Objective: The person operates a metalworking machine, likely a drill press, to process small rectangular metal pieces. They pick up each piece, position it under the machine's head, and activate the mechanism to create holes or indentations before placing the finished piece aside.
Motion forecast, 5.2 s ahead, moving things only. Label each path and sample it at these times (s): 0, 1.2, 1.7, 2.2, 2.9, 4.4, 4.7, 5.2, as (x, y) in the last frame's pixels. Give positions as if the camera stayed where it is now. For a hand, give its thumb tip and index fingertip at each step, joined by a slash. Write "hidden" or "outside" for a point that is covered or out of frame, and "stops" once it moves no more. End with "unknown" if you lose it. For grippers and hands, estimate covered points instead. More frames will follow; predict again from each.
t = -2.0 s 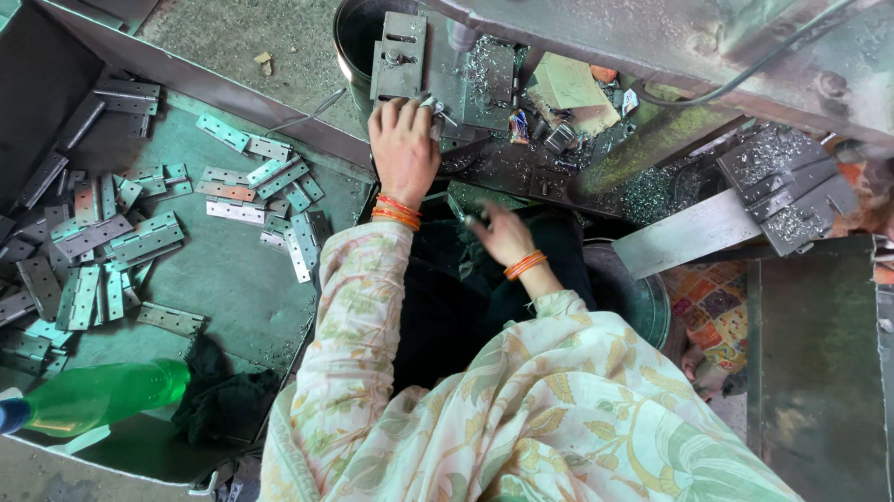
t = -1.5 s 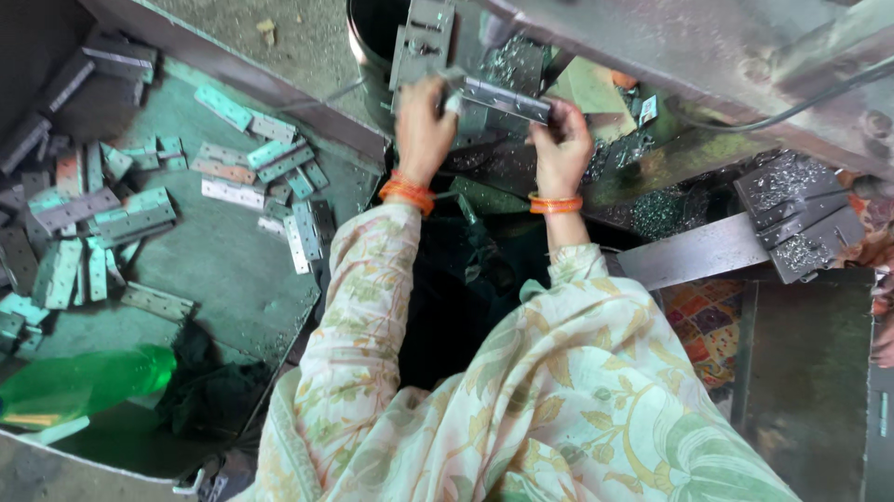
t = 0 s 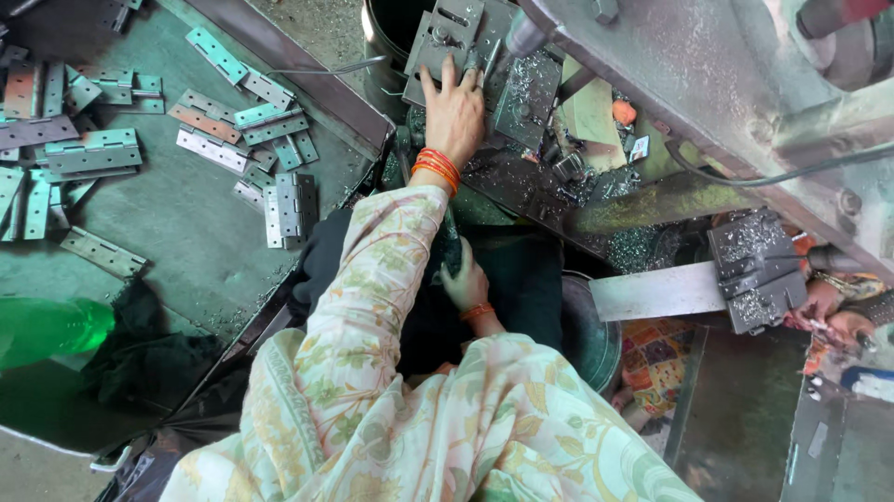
drill press lever with black grip: (451, 251) (451, 252) (476, 236) (473, 237) (464, 233) (462, 242) (459, 244) (470, 235)
steel hinge with holes: (487, 66) (497, 37) (398, 99) hidden hidden hidden hidden hidden
steel hinge with rusty patch: (295, 205) (295, 205) (295, 205) (309, 193) (306, 141) (490, 65) (490, 45) (492, 40)
left hand: (475, 104)/(477, 81) (481, 89)/(478, 72) (405, 133)/(399, 105) (306, 211)/(285, 188) (332, 154)/(293, 118) (471, 108)/(471, 88) (474, 95)/(473, 81) (476, 79)/(482, 56)
right hand: (443, 266)/(464, 234) (443, 263)/(465, 231) (470, 251)/(485, 223) (464, 249)/(479, 220) (456, 249)/(475, 217) (453, 256)/(473, 225) (451, 257)/(472, 226) (462, 258)/(481, 228)

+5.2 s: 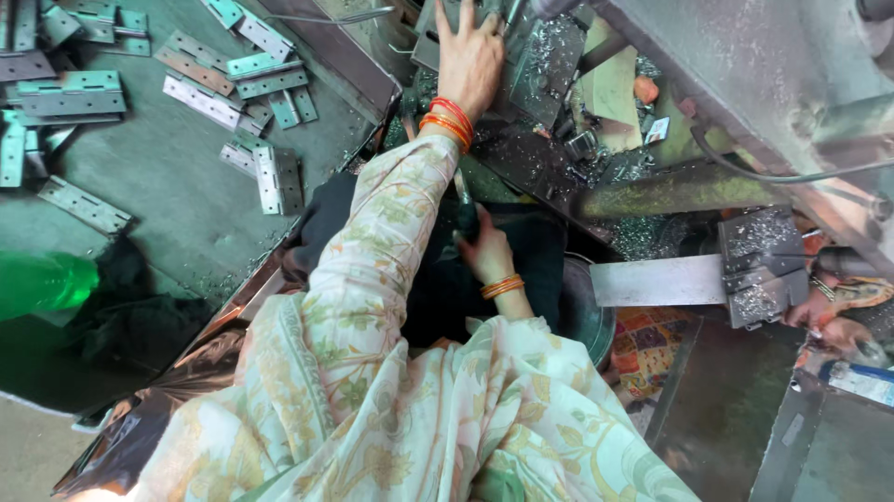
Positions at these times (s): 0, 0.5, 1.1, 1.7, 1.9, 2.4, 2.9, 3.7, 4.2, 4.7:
drill press lever with black grip: (468, 220) (463, 235) (464, 237) (454, 236) (464, 236) (464, 216) stops
steel hinge with rusty patch: (513, 17) (520, 29) (518, 30) (518, 23) (522, 18) (503, 46) (511, 35) (505, 96) (528, 99) (503, 73)
left hand: (491, 57)/(500, 33) (497, 69)/(501, 37) (501, 58)/(504, 23) (508, 69)/(506, 34) (503, 72)/(498, 44) (477, 114)/(472, 99) (484, 84)/(477, 79) (474, 122)/(474, 106) (493, 92)/(490, 76) (473, 92)/(474, 60)
right hand: (458, 243)/(479, 214) (450, 242)/(474, 211) (451, 244)/(475, 214) (442, 250)/(466, 222) (451, 248)/(473, 217) (453, 230)/(475, 201) (454, 235)/(478, 204) (454, 233)/(475, 205) (541, 130)/(557, 110) (491, 125)/(492, 99)

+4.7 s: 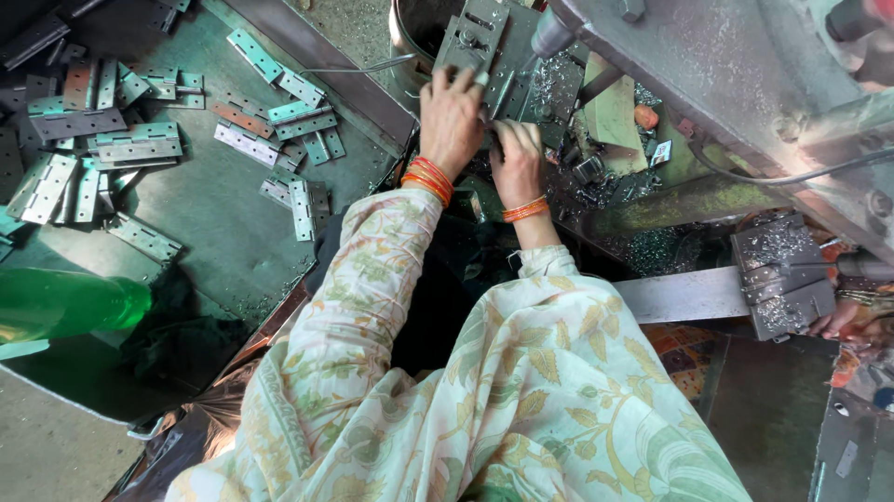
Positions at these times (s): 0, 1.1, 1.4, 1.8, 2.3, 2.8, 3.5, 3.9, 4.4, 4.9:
drill press lever with black grip: (483, 231) (476, 235) (469, 247) (472, 250) (474, 246) (460, 250) (467, 226) (475, 233) stops
steel hinge with rusty patch: (503, 98) (500, 59) (510, 53) (509, 46) (513, 44) (504, 43) hidden hidden hidden hidden
steel hinge with holes: (309, 209) (309, 209) (309, 209) (309, 209) (309, 209) (309, 209) (292, 187) (303, 205) (416, 87) (498, 95)
left hand: (478, 114)/(477, 84) (485, 99)/(483, 83) (487, 96)/(488, 74) (489, 83)/(488, 72) (487, 93)/(489, 69) (495, 89)/(493, 65) (301, 190)/(274, 171) (304, 205)/(260, 177) (403, 119)/(395, 83) (472, 109)/(475, 76)
right hand: (498, 144)/(497, 120) (466, 255)/(486, 226) (453, 261)/(475, 233) (461, 266)/(482, 234) (459, 263)/(481, 229) (450, 262)/(472, 232) (455, 245)/(478, 215) (460, 248)/(481, 221) stops

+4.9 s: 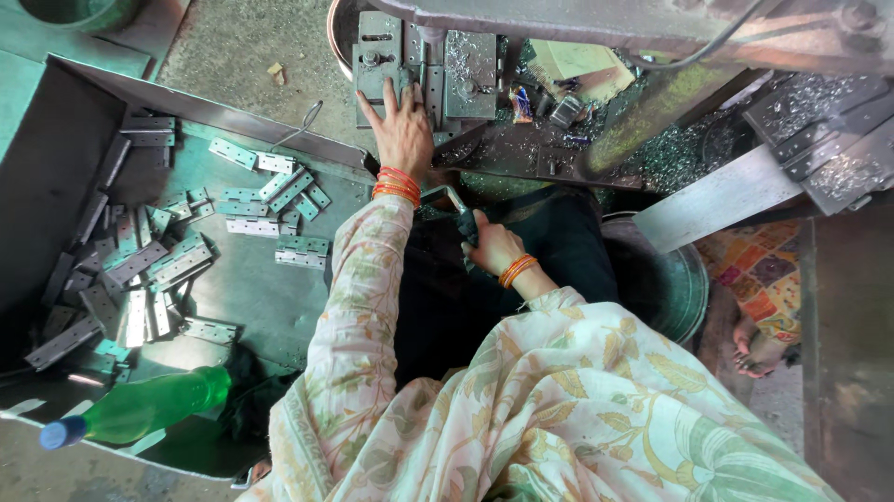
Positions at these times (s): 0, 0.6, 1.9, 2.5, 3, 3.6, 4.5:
steel hinge with holes: (430, 95) (429, 56) (432, 55) (427, 53) (430, 51) (423, 36) (420, 25)
left hand: (421, 116)/(412, 85) (431, 96)/(416, 68) (426, 101)/(422, 74) (424, 100)/(421, 73) (424, 93)/(421, 72) (424, 86)/(419, 59) (423, 76)/(418, 60)

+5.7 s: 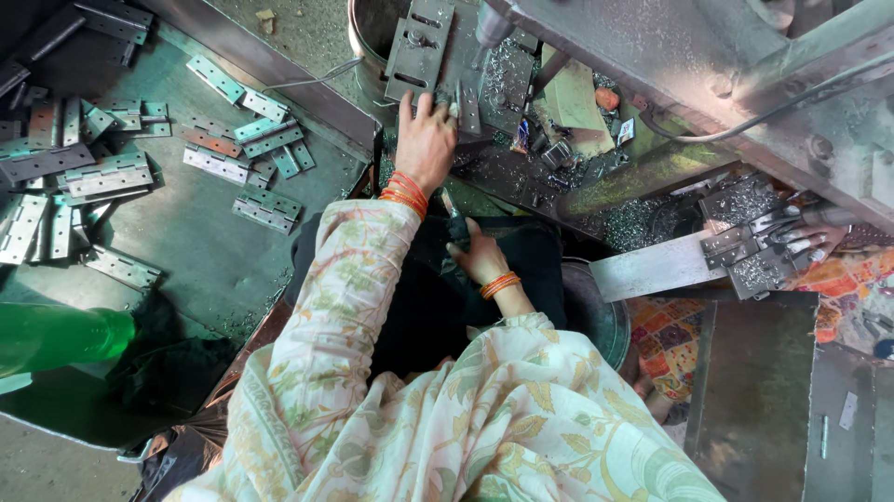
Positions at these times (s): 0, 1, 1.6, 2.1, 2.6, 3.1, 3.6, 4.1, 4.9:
drill press lever with black grip: (460, 231) (463, 222) (459, 242) (464, 227) (458, 241) (457, 253) (463, 248) (469, 240) (469, 233)
steel hinge with holes: (467, 110) (463, 86) (466, 73) (463, 70) (462, 59) (469, 56) (471, 39) (473, 41) (376, 92)
left hand: (449, 135)/(448, 121) (462, 121)/(452, 98) (455, 116)/(451, 105) (456, 117)/(449, 114) (458, 109)/(454, 98) (460, 97)/(456, 81) (455, 70)/(456, 56) (460, 88)/(457, 62) (383, 119)/(378, 98)
right hand: (450, 246)/(467, 218) (467, 151)/(466, 138) (451, 260)/(468, 222) (458, 251)/(473, 213) (451, 257)/(468, 223) (445, 261)/(462, 230) (454, 259)/(469, 224) (460, 257)/(474, 224) (460, 247)/(473, 216)

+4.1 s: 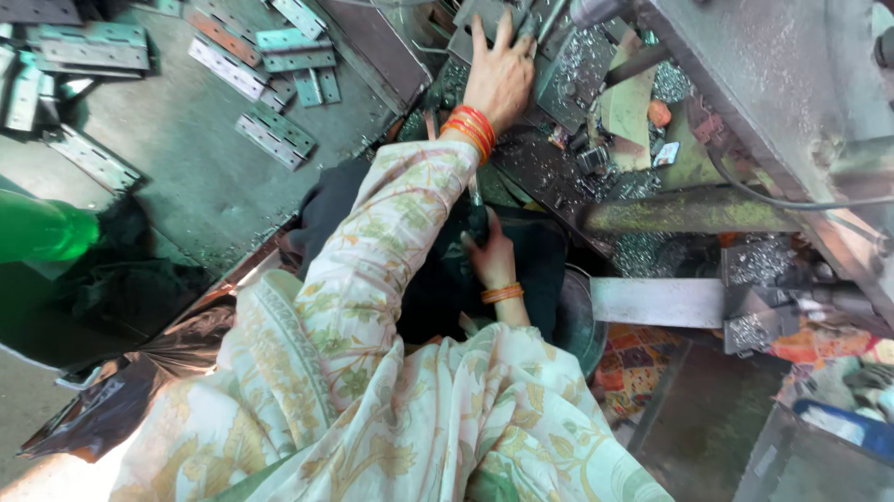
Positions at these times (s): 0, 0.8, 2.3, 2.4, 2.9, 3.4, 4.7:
steel hinge with holes: (550, 25) (443, 42) hidden hidden hidden hidden hidden
steel hinge with holes: (275, 138) (275, 138) (517, 66) (533, 80) (533, 35) (542, 22) (545, 13)
left hand: (521, 69)/(526, 41) (441, 73)/(442, 50) (493, 89)/(503, 75) (510, 105)/(521, 87) (507, 94)/(522, 69) (510, 87)/(526, 66) (518, 54)/(522, 36)

